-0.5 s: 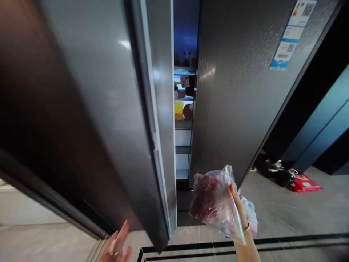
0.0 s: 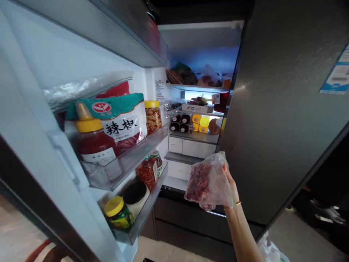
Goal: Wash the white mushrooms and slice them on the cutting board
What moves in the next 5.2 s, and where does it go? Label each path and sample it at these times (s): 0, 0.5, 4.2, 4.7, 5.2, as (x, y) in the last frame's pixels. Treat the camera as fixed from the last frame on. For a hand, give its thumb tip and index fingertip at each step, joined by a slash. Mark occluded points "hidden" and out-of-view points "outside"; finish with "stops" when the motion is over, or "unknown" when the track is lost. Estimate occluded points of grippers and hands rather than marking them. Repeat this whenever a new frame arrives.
clear plastic bag of red meat: (206, 183) (197, 154) (176, 91) stops
left refrigerator door: (136, 111) (112, 91) stops
right hand: (222, 166)/(214, 167) (210, 140)/(204, 141) unknown

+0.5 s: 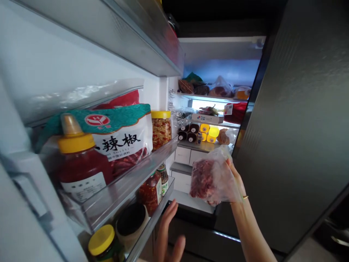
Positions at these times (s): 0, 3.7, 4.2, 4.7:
clear plastic bag of red meat: (210, 179) (187, 101) stops

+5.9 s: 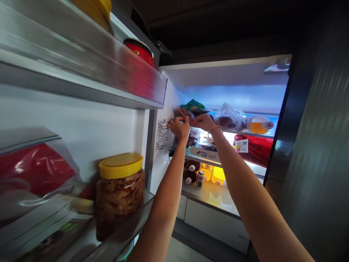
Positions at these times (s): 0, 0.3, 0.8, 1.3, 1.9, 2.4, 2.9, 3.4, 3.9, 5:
clear bag of brown dried spice: (206, 116) (206, 116) (200, 118) (202, 119) (204, 118) (201, 114) (197, 106) (206, 155) (207, 218) (210, 159)
left hand: (185, 116)/(184, 120) (184, 118)/(184, 121) (179, 102)/(182, 109) (180, 106)/(182, 112) (185, 114)/(185, 117) (188, 114)/(188, 101) (186, 117)/(186, 111) (194, 180)/(190, 163) unknown
right hand: (192, 124)/(192, 126) (192, 126)/(191, 126) (210, 112)/(214, 106) (210, 109)/(209, 103) (206, 110)/(206, 109) (205, 100)/(203, 100) (204, 92)/(201, 90) (221, 127)/(218, 116) (230, 186)/(227, 187) (210, 161)/(213, 143)

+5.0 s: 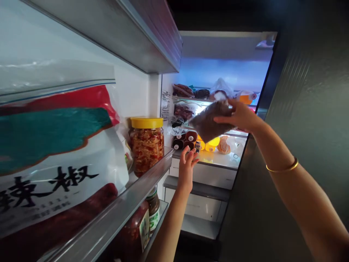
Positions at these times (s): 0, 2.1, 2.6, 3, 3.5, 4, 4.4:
left refrigerator door: (85, 131) hidden (85, 146) (212, 140) (163, 186) hidden hidden
clear bag of brown dried spice: (212, 121) (206, 88) (206, 88) hidden hidden hidden hidden
right hand: (215, 118)/(216, 106) outside unknown

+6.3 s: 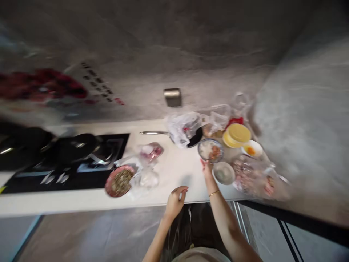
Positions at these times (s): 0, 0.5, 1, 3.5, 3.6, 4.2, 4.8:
pink bowl of small clams: (121, 181) (121, 181) (118, 183) outside outside outside outside
left hand: (185, 191)/(189, 188) (137, 202)/(141, 198) (111, 190)/(112, 186) outside outside outside outside

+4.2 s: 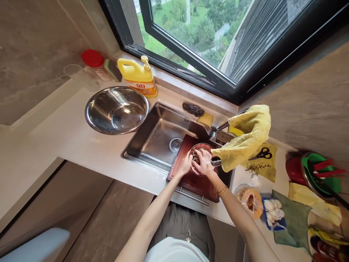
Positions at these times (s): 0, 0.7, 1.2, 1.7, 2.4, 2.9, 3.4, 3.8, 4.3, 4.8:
pink bowl of small clams: (201, 159) (197, 161) (189, 159) (186, 160) (187, 163) (201, 165) (210, 171) (211, 174) (220, 180) (220, 180)
left hand: (191, 155)/(192, 150) (186, 157)/(188, 150) (177, 157)/(179, 151) (174, 154)/(178, 149) (194, 163)/(193, 156) (210, 168)/(210, 159) (217, 175)/(219, 166) (219, 177)/(218, 172) (226, 194)/(229, 174) (224, 190)/(232, 183)
right hand: (194, 160)/(196, 150) (190, 163)/(190, 155) (184, 165)/(181, 154) (201, 154)/(195, 150) (199, 159)/(195, 156) (211, 164)/(209, 161) (222, 170)/(217, 166) (224, 174)/(218, 170) (233, 183)/(228, 178) (232, 183)/(227, 178)

